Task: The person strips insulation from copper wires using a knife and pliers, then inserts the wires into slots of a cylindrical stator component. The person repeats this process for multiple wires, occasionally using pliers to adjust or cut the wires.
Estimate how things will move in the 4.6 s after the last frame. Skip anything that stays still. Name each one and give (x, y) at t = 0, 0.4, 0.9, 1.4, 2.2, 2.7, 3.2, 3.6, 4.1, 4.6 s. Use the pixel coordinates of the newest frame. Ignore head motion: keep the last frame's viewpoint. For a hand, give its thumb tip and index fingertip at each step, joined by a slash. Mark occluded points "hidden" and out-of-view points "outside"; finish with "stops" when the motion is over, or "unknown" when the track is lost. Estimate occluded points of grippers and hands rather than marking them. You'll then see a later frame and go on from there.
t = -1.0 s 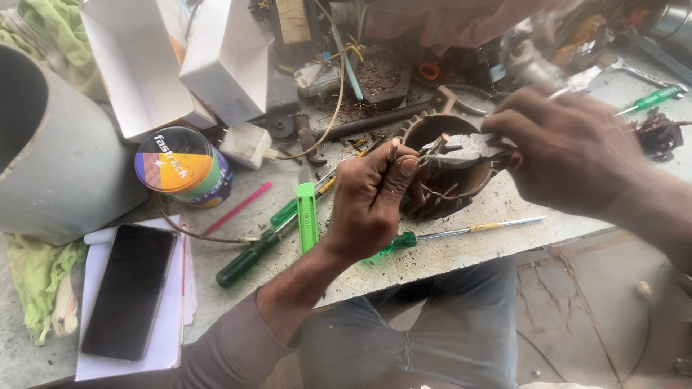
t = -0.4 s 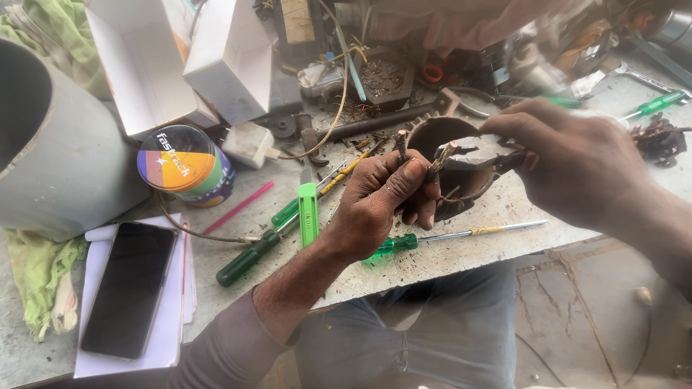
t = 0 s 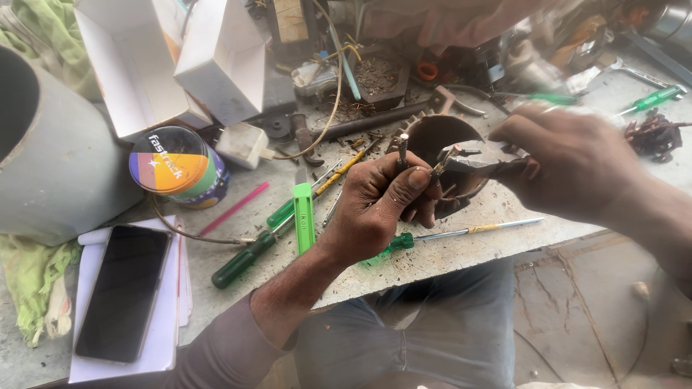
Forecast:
metal pliers with dark handles: (489, 163) (482, 155) (477, 160) (481, 161) (482, 157) (481, 163) (543, 128) (551, 160) (570, 142) (600, 116)
bent copper wire bundle: (418, 171) (416, 171) (419, 168) (420, 172) (418, 186) (415, 193) (404, 167) (377, 165) (386, 130) (372, 121)
left hand: (421, 176)/(431, 195) (425, 174)/(432, 184) (424, 175)/(416, 168) (423, 177)/(424, 170) (438, 188)/(415, 174) (420, 182)/(420, 183) (409, 164)/(394, 162) (401, 155)/(384, 161) (385, 130)/(401, 130) (385, 131)/(393, 157)
right hand: (493, 162)/(500, 141) (487, 159)/(486, 136) (491, 158)/(496, 141) (490, 157)/(491, 141) (493, 158)/(486, 146) (475, 168)/(491, 156) (539, 149)/(566, 118) (557, 179)/(578, 151) (559, 182)/(548, 162) (573, 195)/(555, 174)

